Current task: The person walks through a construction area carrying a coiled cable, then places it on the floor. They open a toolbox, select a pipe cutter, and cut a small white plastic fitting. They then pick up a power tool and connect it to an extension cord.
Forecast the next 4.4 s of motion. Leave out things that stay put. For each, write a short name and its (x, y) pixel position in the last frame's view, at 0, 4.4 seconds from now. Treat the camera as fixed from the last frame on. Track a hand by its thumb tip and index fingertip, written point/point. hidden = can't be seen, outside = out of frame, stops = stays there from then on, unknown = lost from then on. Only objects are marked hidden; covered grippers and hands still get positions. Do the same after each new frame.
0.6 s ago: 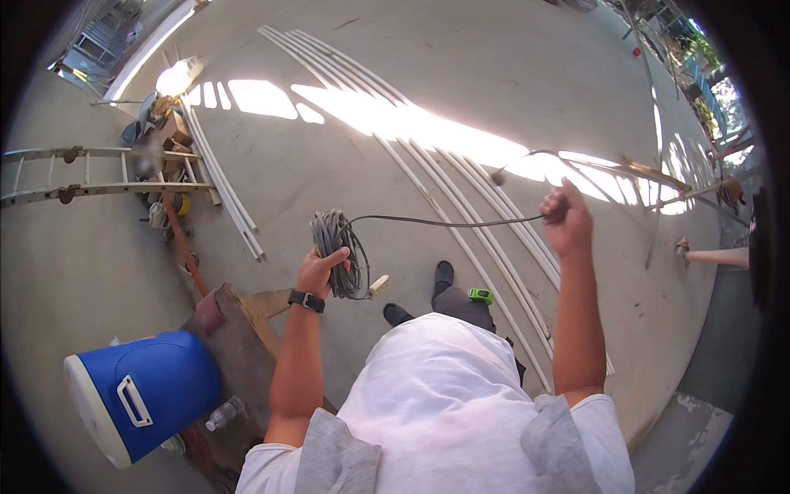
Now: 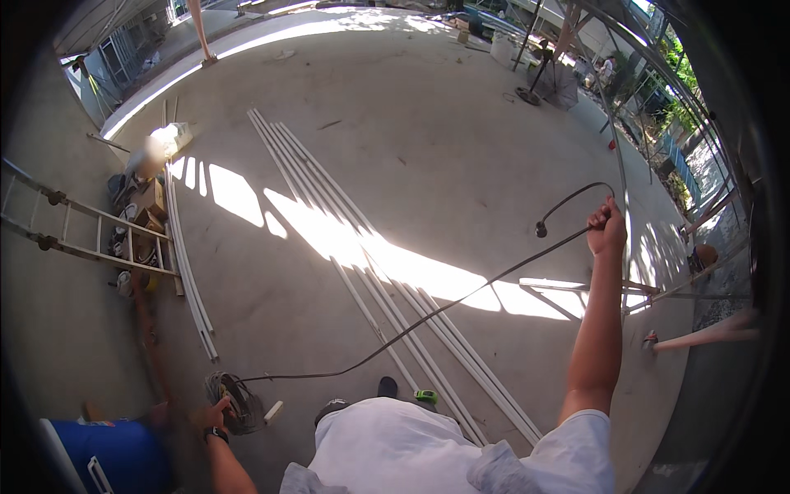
coiled gray extension cord: (237, 403) (304, 61)
left hand: (225, 396)/(224, 399) (298, 60)/(299, 62)

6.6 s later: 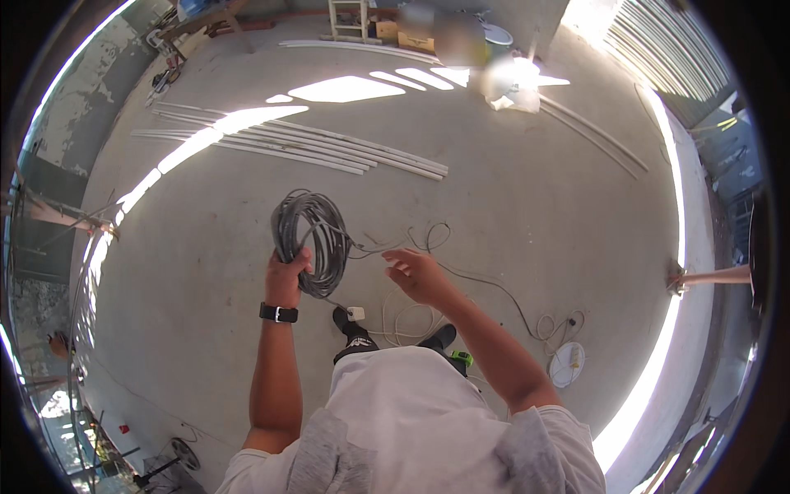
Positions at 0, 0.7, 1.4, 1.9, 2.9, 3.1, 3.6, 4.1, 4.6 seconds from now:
coiled gray extension cord: (311, 242) (192, 237) (116, 234) (140, 163) (139, 126) (135, 126) (121, 127) (108, 140) (114, 143)
left hand: (305, 248)/(299, 248) (186, 237)/(187, 239) (106, 236)/(109, 239) (117, 155)/(118, 160) (134, 113)/(142, 115) (136, 116)/(140, 123) (116, 123)/(117, 125) (104, 136)/(104, 136) (110, 139)/(111, 141)
right hand: (396, 275)/(392, 259) (294, 177)/(302, 175) (312, 104)/(318, 107) (255, 137)/(266, 129) (157, 107)/(157, 107) (146, 108)/(147, 106) (158, 105)/(160, 103) (172, 90)/(176, 90) (155, 94)/(156, 94)

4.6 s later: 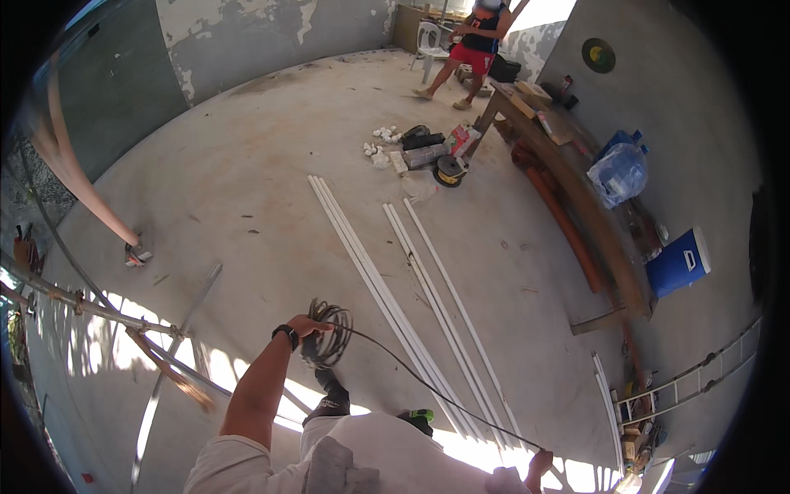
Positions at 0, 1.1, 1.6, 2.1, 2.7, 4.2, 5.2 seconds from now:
coiled gray extension cord: (326, 333) (266, 214) (265, 215) (284, 190) (246, 162) (293, 203) (293, 203)
left hand: (326, 326)/(322, 325) (246, 195)/(249, 190) (249, 199)/(251, 199) (277, 172)/(277, 175) (246, 145)/(241, 144) (217, 185)/(220, 185) (265, 151)/(264, 155)
right hand: (544, 445)/(545, 449) (334, 255)/(344, 249) (282, 207)/(290, 212) (286, 171)/(292, 180) (319, 222)/(326, 231) (289, 210)/(295, 219) (339, 201)/(338, 209)

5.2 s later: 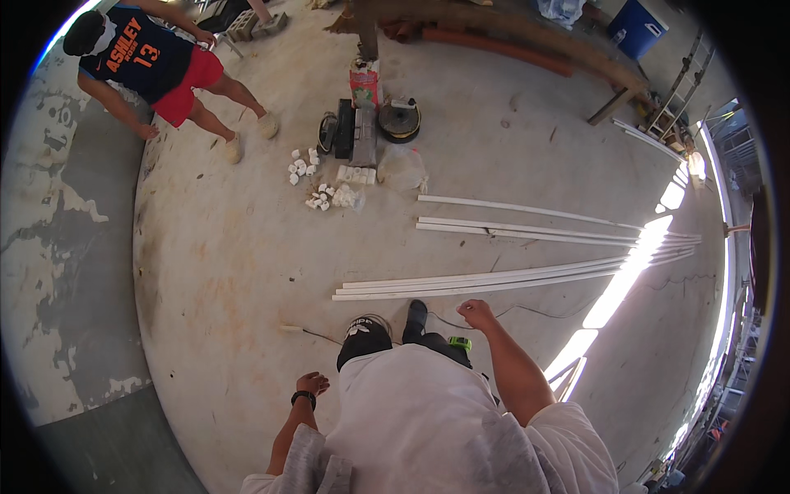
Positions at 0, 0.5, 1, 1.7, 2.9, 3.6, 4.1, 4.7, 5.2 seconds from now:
black metal toolbox: (344, 128) (344, 128) (344, 128) (344, 128) (348, 140) (364, 131) (439, 83) (524, 78) (560, 86)
left hand: (321, 372)/(322, 372) (318, 323)/(318, 320) (261, 229)/(266, 241) (349, 219)/(353, 226) (358, 209)/(366, 214) (350, 152)/(363, 165) (410, 104)/(411, 113) (481, 60)/(461, 72) (465, 15)/(466, 12)
right hand: (458, 310)/(461, 312) (468, 279)/(473, 283) (377, 168)/(387, 168) (352, 151)/(365, 146) (362, 145)/(373, 152) (367, 153)/(373, 167) (441, 95)/(433, 110) (525, 89)/(515, 95) (564, 102)/(553, 105)

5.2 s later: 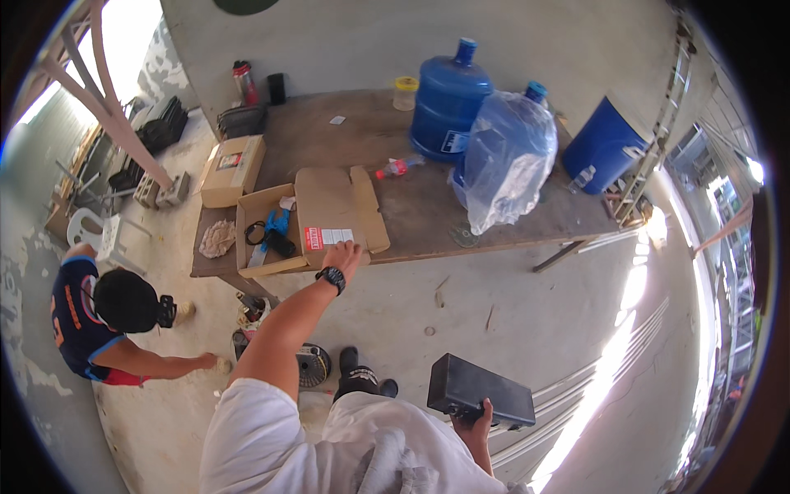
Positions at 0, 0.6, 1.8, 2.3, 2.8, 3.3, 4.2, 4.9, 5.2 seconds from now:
black metal toolbox: (481, 391) (439, 296) (396, 239) (392, 240) stops
cardboard box with white paper label: (279, 230) (260, 240) (215, 243) (229, 170) stops
left hand: (351, 262)/(353, 251) (267, 293)/(276, 300) (204, 302)/(214, 295) (202, 201)/(213, 207) (329, 257)/(326, 271) (332, 269)/(340, 278) (326, 264)/(333, 275) (335, 260)/(338, 277) (338, 267)/(326, 281)
right hand: (488, 400)/(473, 397) (460, 307)/(443, 311) (391, 252)/(393, 260) (390, 252)/(385, 264) (382, 269)/(386, 291) (444, 254)/(441, 262) (430, 254)/(433, 265) (431, 255)/(435, 263) (435, 249)/(454, 246)

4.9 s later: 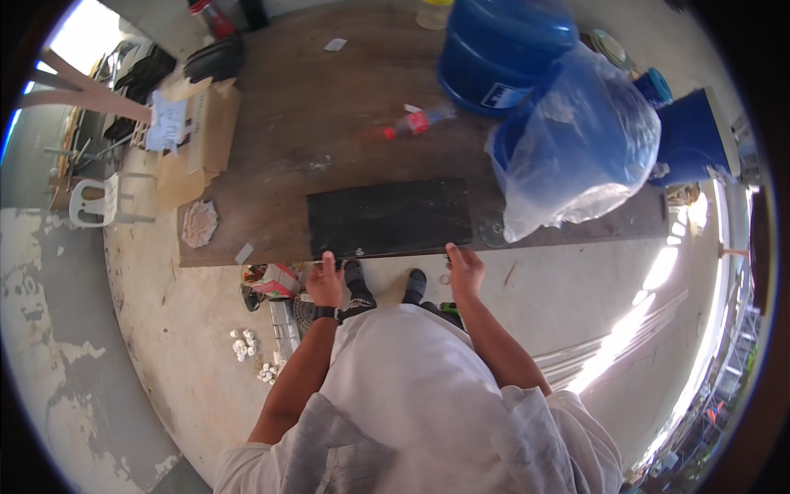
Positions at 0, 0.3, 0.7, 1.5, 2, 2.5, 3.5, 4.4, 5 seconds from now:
black metal toolbox: (390, 220) (392, 219) (392, 214) (386, 204) stops
yellow pipe cutter: hidden hidden (400, 214) (400, 214) (395, 195) (380, 147) stops
yellow utility knife: hidden hidden (372, 238) (372, 238) (372, 238) (372, 238) (401, 151) (417, 156) (417, 156)
gray pipe fusion welding tool: hidden hidden (340, 211) (340, 211) (340, 211) (340, 211) (340, 211) (352, 208) (514, 135)
left hand: (327, 252)/(332, 269) (332, 256)/(320, 268) (307, 196)/(299, 193) (319, 220)/(309, 205) (312, 240)/(308, 230) (324, 250)/(316, 233) (327, 249)/(323, 220) (333, 249)/(324, 219) (337, 243)/(332, 207)
right hand: (447, 247)/(451, 254) (453, 244)/(479, 237) (491, 186)/(493, 183) (414, 243)/(419, 230) (412, 223)/(414, 210) (385, 192)/(386, 182) (414, 164)/(422, 152) (376, 235)/(378, 200) (574, 152)/(552, 113)

